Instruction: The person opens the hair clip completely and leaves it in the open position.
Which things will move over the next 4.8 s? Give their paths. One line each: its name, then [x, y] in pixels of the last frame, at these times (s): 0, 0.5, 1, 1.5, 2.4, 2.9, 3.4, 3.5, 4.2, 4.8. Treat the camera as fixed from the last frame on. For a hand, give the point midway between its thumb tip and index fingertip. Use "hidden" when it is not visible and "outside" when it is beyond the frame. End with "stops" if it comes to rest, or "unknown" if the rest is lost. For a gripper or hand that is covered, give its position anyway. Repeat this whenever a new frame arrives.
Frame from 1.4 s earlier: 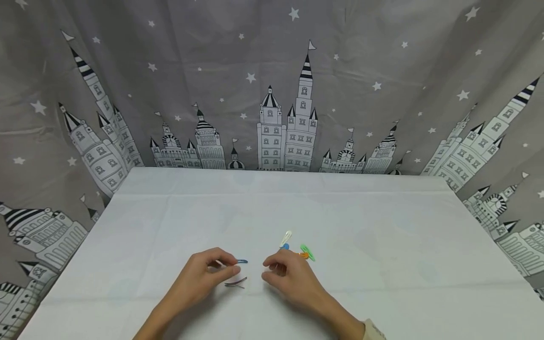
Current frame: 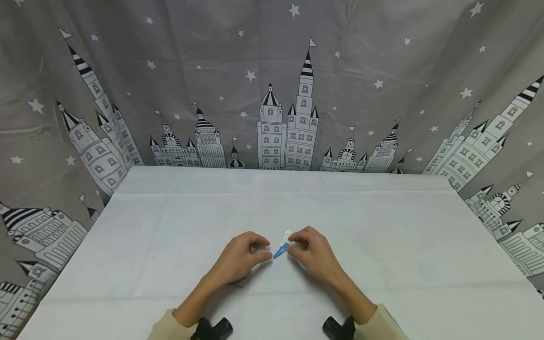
right hand: [278, 245] [277, 245] [275, 248] [276, 249] [275, 251] [275, 252] [275, 251] [276, 251] [274, 249] [270, 260]

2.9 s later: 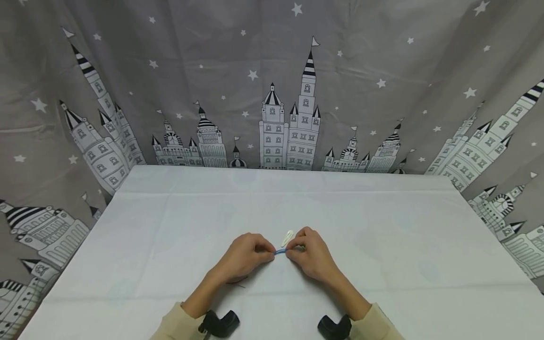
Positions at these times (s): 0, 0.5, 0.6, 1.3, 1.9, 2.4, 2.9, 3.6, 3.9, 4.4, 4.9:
light blue snap hair clip: [280, 251] [280, 251] [280, 248] [280, 247] [277, 256] [277, 267] [276, 272] [277, 274] stops
left hand: [264, 254] [265, 252] [265, 250] [264, 249] [261, 258] [262, 272] [263, 277] [263, 279] stops
right hand: [276, 252] [276, 251] [277, 251] [275, 249] [272, 260] [270, 270] [270, 275] stops

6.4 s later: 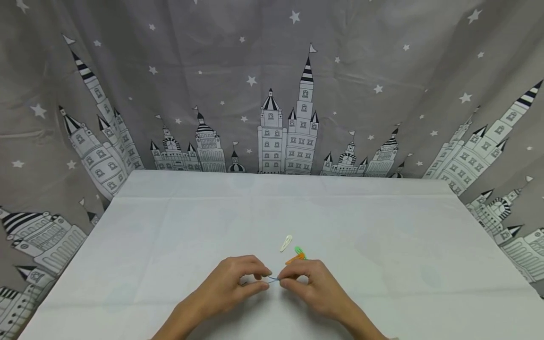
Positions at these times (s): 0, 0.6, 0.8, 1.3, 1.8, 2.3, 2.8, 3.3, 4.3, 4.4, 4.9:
light blue snap hair clip: [274, 279] [274, 278] [274, 276] [272, 275] [271, 272] [268, 265] [267, 266] stops
left hand: [260, 282] [260, 279] [259, 279] [258, 276] [255, 271] [254, 265] [253, 267] [251, 267] stops
right hand: [269, 282] [269, 282] [270, 280] [270, 278] [268, 274] [266, 266] stops

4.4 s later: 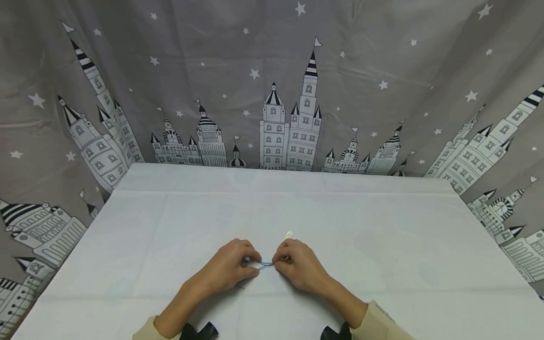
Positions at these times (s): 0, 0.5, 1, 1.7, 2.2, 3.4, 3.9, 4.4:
left hand: [250, 267] [250, 266] [251, 267] [250, 266] [251, 266] [255, 260] [260, 250] [269, 240]
right hand: [265, 263] [265, 263] [265, 263] [265, 265] [264, 265] [265, 259] [276, 248] [285, 236]

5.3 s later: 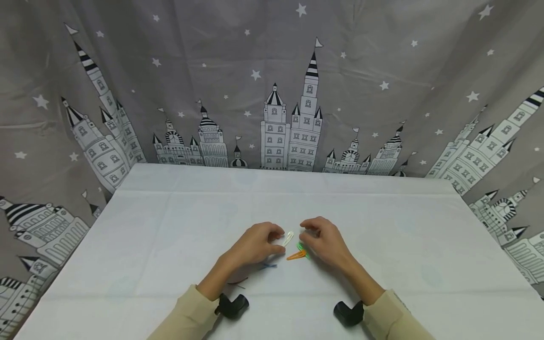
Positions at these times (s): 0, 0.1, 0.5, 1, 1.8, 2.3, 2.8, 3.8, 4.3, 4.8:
right hand: [290, 231] [288, 232] [285, 233] [283, 239] [283, 241] stops

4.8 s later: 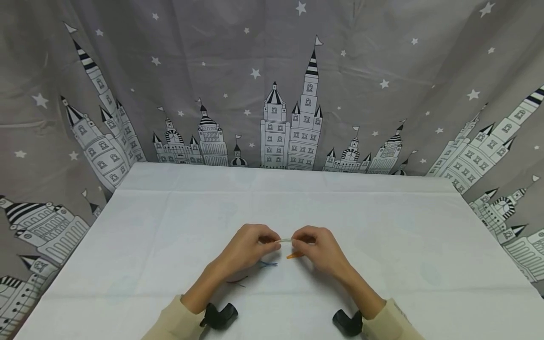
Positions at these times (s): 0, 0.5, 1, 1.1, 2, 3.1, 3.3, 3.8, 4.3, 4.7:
cream snap hair clip: [286, 240] [282, 246] [278, 259] [278, 262] [278, 289] [280, 290] [281, 292] [281, 288] [278, 283] [277, 281]
left hand: [271, 243] [268, 251] [264, 262] [264, 264] [264, 294] [265, 298] [265, 296] [267, 292] [264, 288] [263, 285]
right hand: [281, 241] [277, 247] [271, 263] [271, 266] [273, 291] [274, 293] [274, 294] [275, 291] [273, 286] [273, 284]

